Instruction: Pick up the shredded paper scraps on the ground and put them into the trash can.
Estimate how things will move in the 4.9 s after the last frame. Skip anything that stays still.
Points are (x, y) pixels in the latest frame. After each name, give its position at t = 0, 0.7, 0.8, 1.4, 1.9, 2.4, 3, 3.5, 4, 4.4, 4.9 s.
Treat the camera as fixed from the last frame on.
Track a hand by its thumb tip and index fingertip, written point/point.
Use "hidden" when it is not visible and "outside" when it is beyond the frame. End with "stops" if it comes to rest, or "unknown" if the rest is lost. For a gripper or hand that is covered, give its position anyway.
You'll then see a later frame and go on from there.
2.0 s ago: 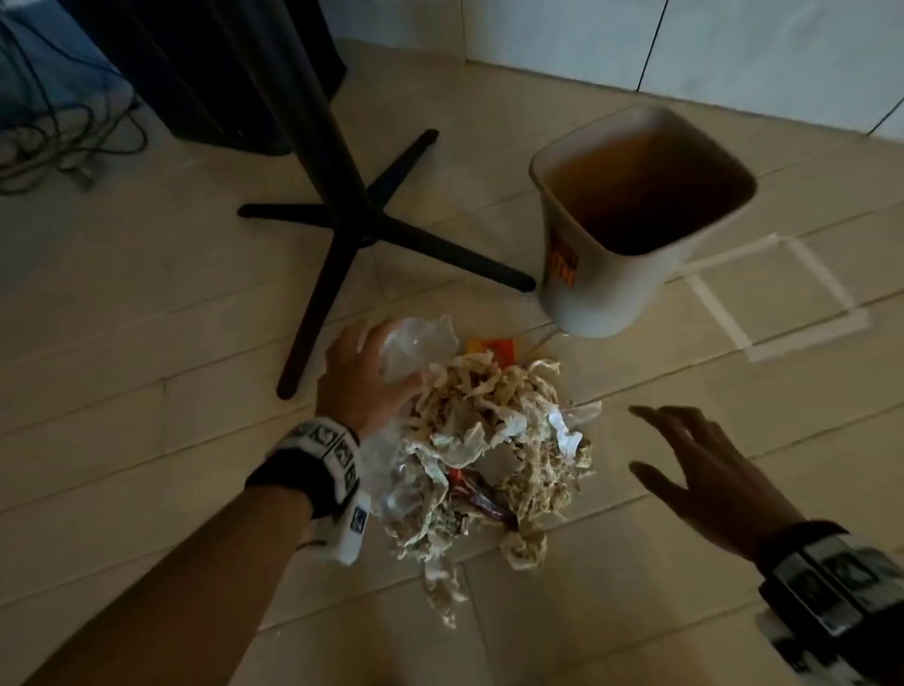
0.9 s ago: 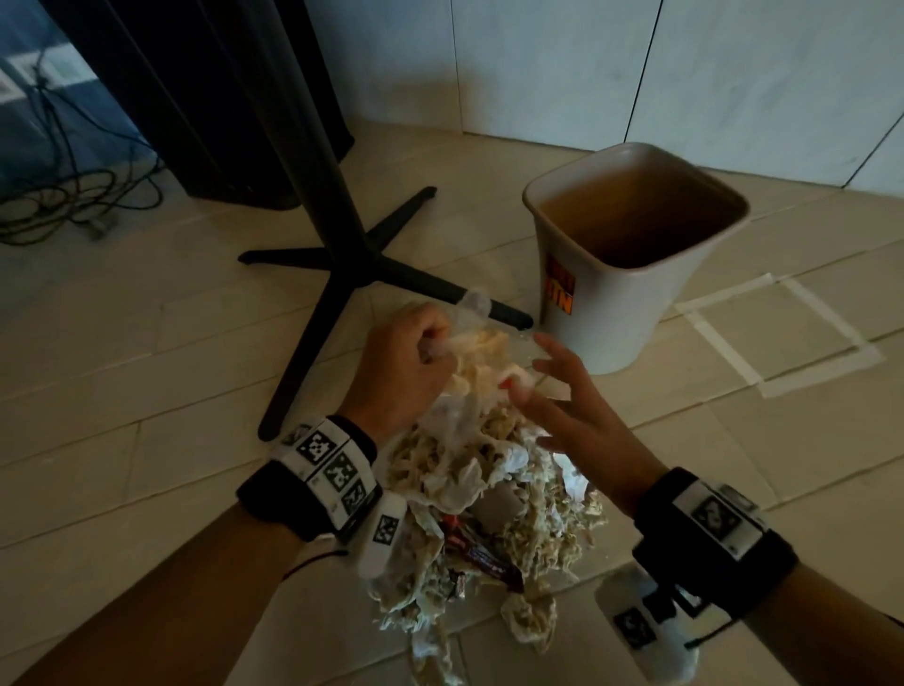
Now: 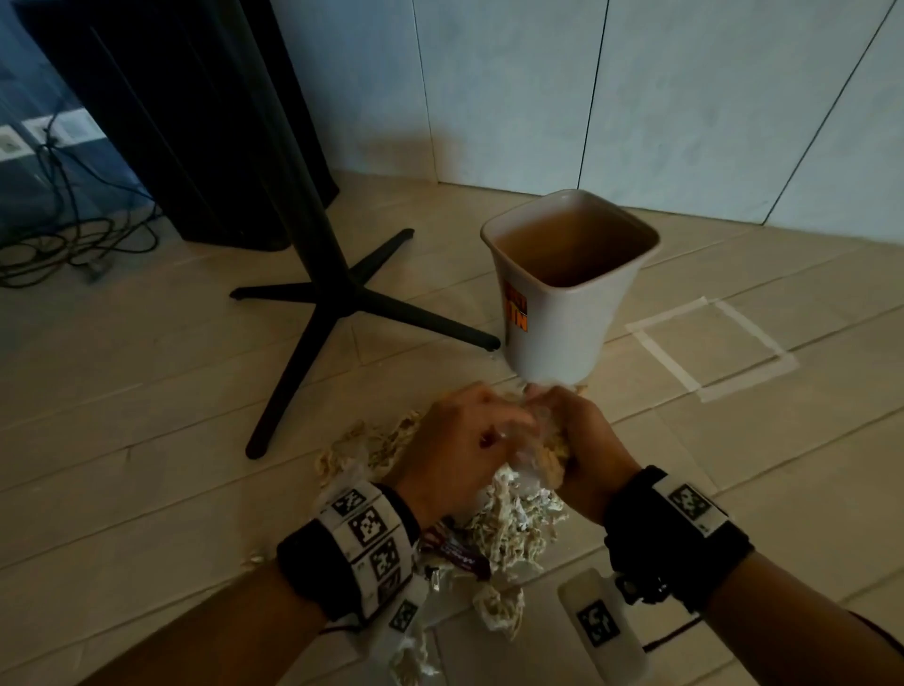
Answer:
clear plastic with paper scraps: (534, 438) (565, 249) (567, 234) (544, 245) hidden hidden hidden hidden hidden hidden hidden
bunch of shredded paper: hidden hidden hidden (472, 477) (453, 419) (481, 368) (517, 326) (565, 154) (544, 230) hidden hidden
bunch of shredded paper: hidden hidden hidden hidden hidden hidden hidden hidden hidden (516, 457) (489, 419)
left hand: (524, 434)/(539, 415) (463, 455)/(462, 410) (468, 480)/(474, 422) (469, 501)/(483, 455) (468, 441)/(456, 393) (495, 399)/(488, 346) (482, 389)/(467, 321) (449, 428)/(448, 395) (501, 453)/(498, 396) (506, 484)/(523, 449) (492, 425)/(499, 399)
right hand: (528, 395)/(511, 397) (558, 259)/(542, 262) (553, 237)/(541, 236) (534, 261)/(557, 207) (513, 284)/(523, 258) (457, 394)/(444, 370) (496, 319)/(487, 322) (543, 131)/(543, 123) (524, 235)/(546, 205) (543, 284)/(552, 246) (510, 379)/(520, 358)

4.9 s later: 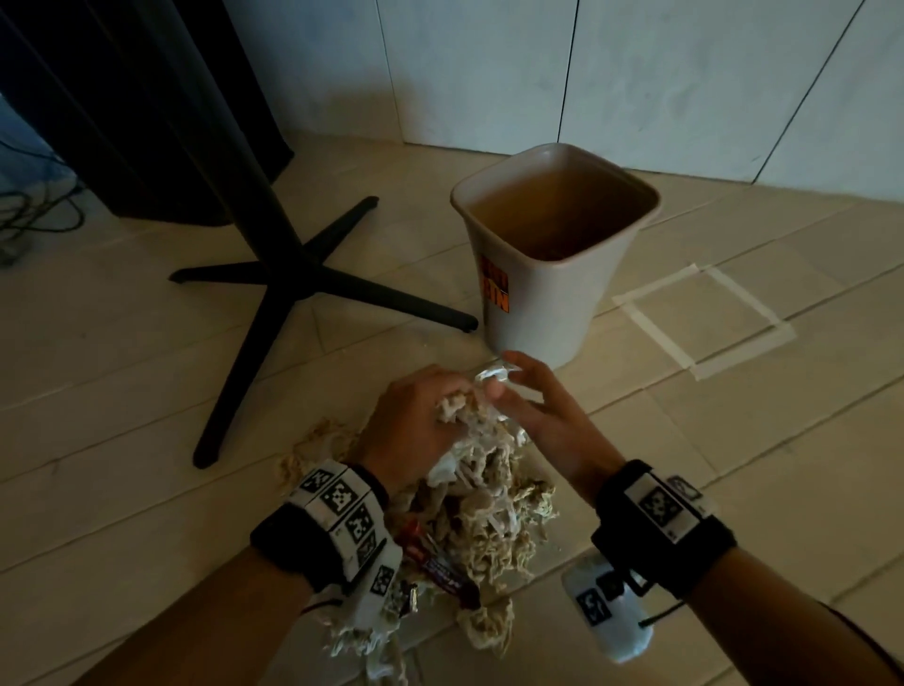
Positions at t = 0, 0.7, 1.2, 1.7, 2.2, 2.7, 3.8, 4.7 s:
bunch of shredded paper: (468, 420) (514, 417) (556, 227) (549, 211) hidden hidden hidden hidden
bunch of shredded paper: hidden hidden hidden hidden (449, 455) (441, 395) (525, 303) (550, 154)
left hand: (471, 427)/(478, 396) (517, 454)/(517, 361) (448, 454)/(460, 413) (454, 476)/(458, 415) (431, 447)/(444, 435) (428, 392)/(438, 374) (438, 420)/(445, 403) (439, 441)/(449, 430)
right hand: (491, 377)/(501, 347) (509, 402)/(495, 389) (543, 178)/(529, 201) (541, 167)/(560, 143) (527, 223)/(526, 197) (409, 455)/(456, 351) (510, 298)/(502, 263) (513, 136)/(559, 94)

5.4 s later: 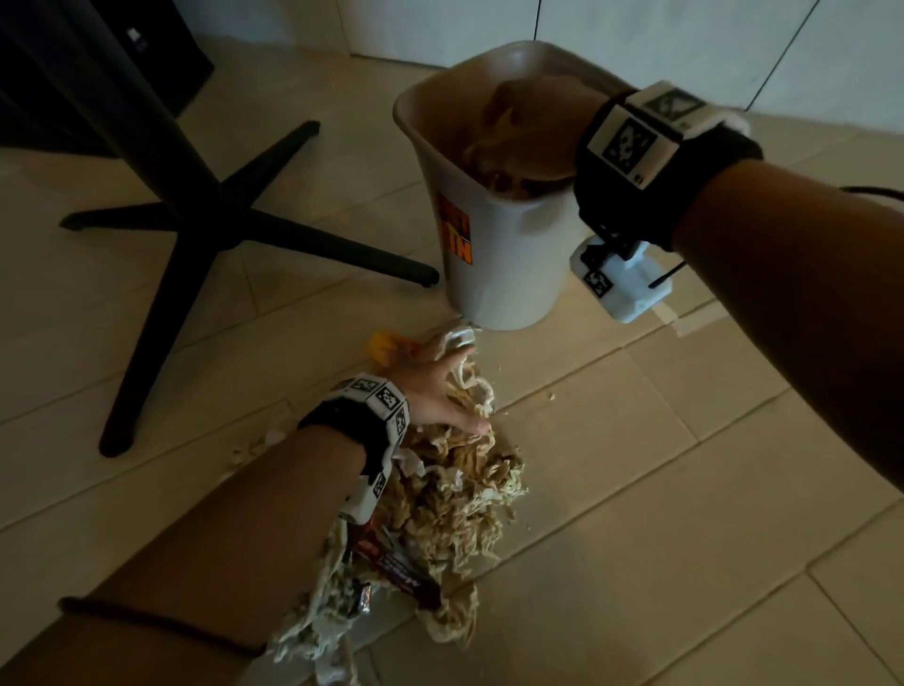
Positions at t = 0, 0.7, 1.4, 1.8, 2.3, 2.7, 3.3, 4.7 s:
bunch of shredded paper: (459, 371) (440, 422) (486, 436) (521, 267) outside (486, 117) hidden hidden
bunch of shredded paper: hidden hidden hidden hidden hidden hidden (450, 514) (478, 581)
left hand: (485, 434)/(475, 349) (442, 428)/(448, 389) (493, 477)/(475, 349) (384, 425)/(376, 336) (351, 442)/(357, 396) (334, 435)/(336, 391) (412, 402)/(389, 362) (471, 526)/(492, 510)
right hand: (472, 140)/(487, 107) (449, 247)/(426, 225) (436, 454)/(416, 447) (480, 267)/(468, 267) outside (432, 138)/(482, 65) (471, 283)/(448, 265) (528, 516)/(513, 483)

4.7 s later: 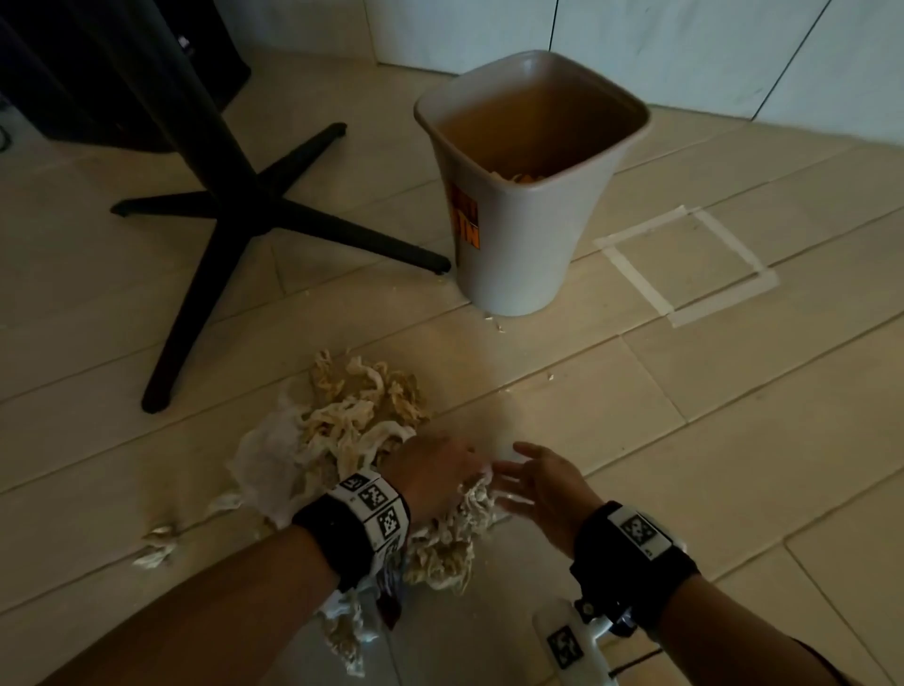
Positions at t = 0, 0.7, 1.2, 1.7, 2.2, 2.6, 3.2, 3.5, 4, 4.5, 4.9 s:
bunch of shredded paper: (469, 502) (475, 448) (499, 427) (495, 116) (529, 123) hidden hidden hidden hidden hidden hidden
bunch of shredded paper: hidden hidden hidden hidden hidden (387, 403) (438, 421) (439, 449) (476, 409) (492, 404) (539, 298)
left hand: (469, 484)/(489, 472) (484, 450)/(488, 379) (456, 426)/(455, 397) (411, 421)/(420, 410) (411, 401)/(416, 398) (376, 354)/(355, 323) (462, 464)/(450, 401) (433, 464)/(448, 432) (467, 420)/(487, 396) (470, 426)/(513, 351) (440, 422)/(458, 399)
right hand: (522, 479)/(510, 451) (459, 407)/(439, 413) (508, 379)/(501, 386) (508, 43)/(499, 61) (490, 98)/(519, 72) (466, 116)/(477, 57) (455, 416)/(447, 382) (473, 460)/(478, 435) (430, 412)/(432, 400) (481, 407)/(474, 389) (528, 280)/(509, 271)

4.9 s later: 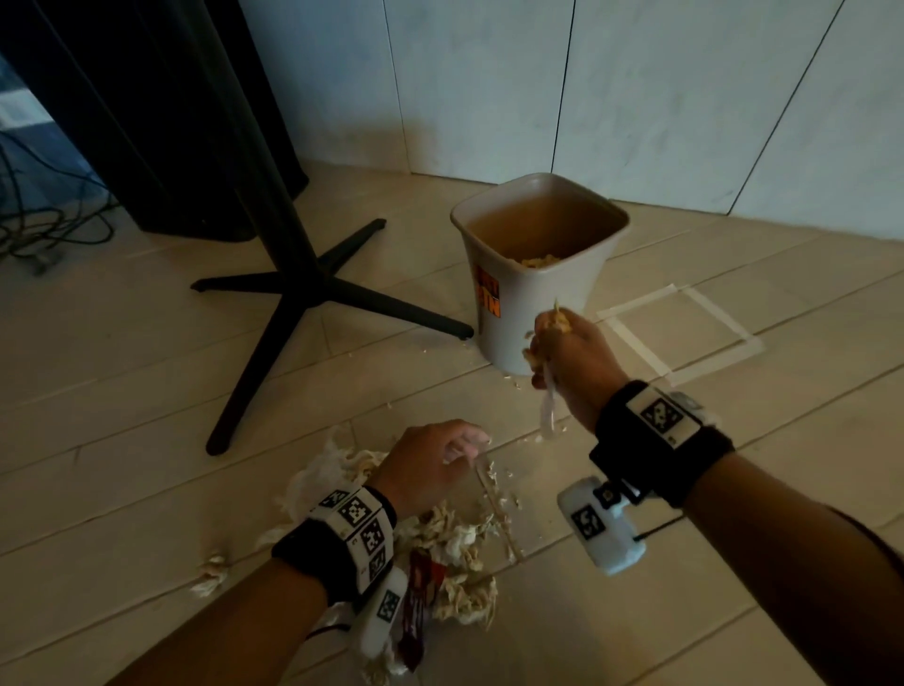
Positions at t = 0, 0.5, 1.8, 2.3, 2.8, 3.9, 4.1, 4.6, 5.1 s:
bunch of shredded paper: (551, 351) (560, 205) hidden hidden hidden hidden hidden hidden hidden
translucent plastic bag with paper scraps: (319, 481) (319, 481) (366, 499) (452, 414) (486, 429) (503, 433) (508, 436) stops
left hand: (472, 454)/(487, 436) (454, 457)/(471, 439) (366, 444)/(366, 429) (442, 385)/(438, 373) (489, 438)/(490, 404) (539, 477)/(483, 384) (534, 494)/(522, 441) (496, 429)/(500, 406) (506, 418)/(494, 403)
right hand: (542, 337)/(527, 330) (529, 141)/(535, 148) (464, 370)/(458, 362) (463, 402)/(425, 422) (458, 398)/(443, 422) (491, 410)/(480, 418) (501, 398)/(484, 401) (508, 402)/(491, 395) (489, 403)/(480, 418)

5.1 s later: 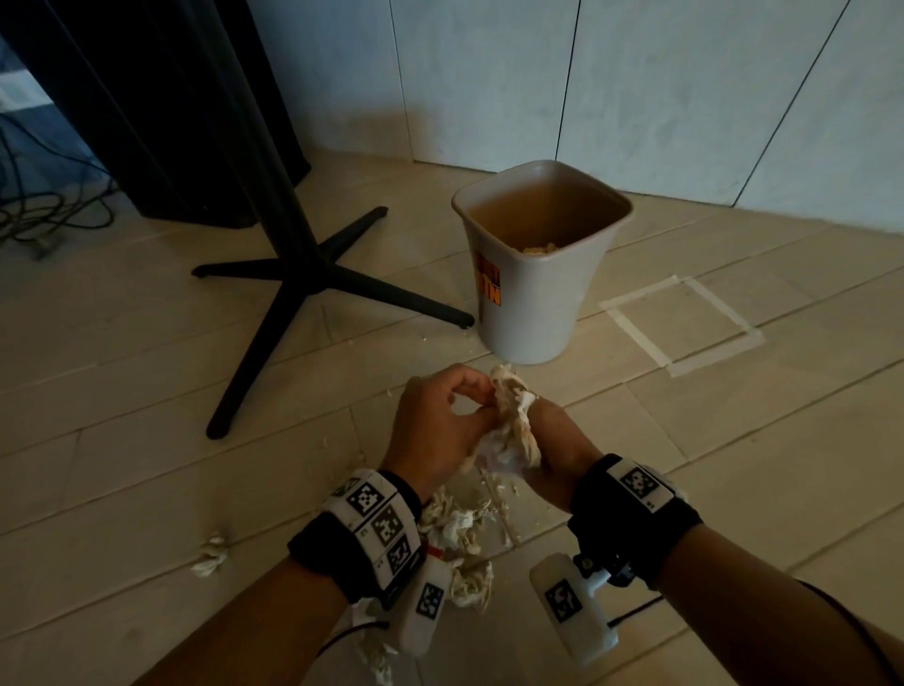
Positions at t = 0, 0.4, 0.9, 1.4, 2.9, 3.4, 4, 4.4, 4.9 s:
translucent plastic bag with paper scraps: (508, 424) (508, 410) (510, 430) (546, 275) (513, 221) stops
bunch of shredded paper: hidden hidden hidden hidden (427, 490) (422, 439) (474, 472) (502, 499) (521, 515)
left hand: (504, 404)/(492, 389) (481, 407)/(479, 411) (508, 414)/(481, 396) (472, 381)/(464, 354) (438, 500)/(428, 466) (432, 439)/(426, 429) (485, 475)/(477, 446) (474, 492)/(454, 446) (448, 538)/(444, 477)
right hand: (487, 389)/(477, 404) (503, 388)/(490, 388) (481, 373)/(478, 397) (523, 250)/(517, 265) (461, 453)/(451, 444) (471, 431)/(459, 449) (465, 420)/(432, 462) (490, 481)/(478, 484) (505, 497)/(499, 519)

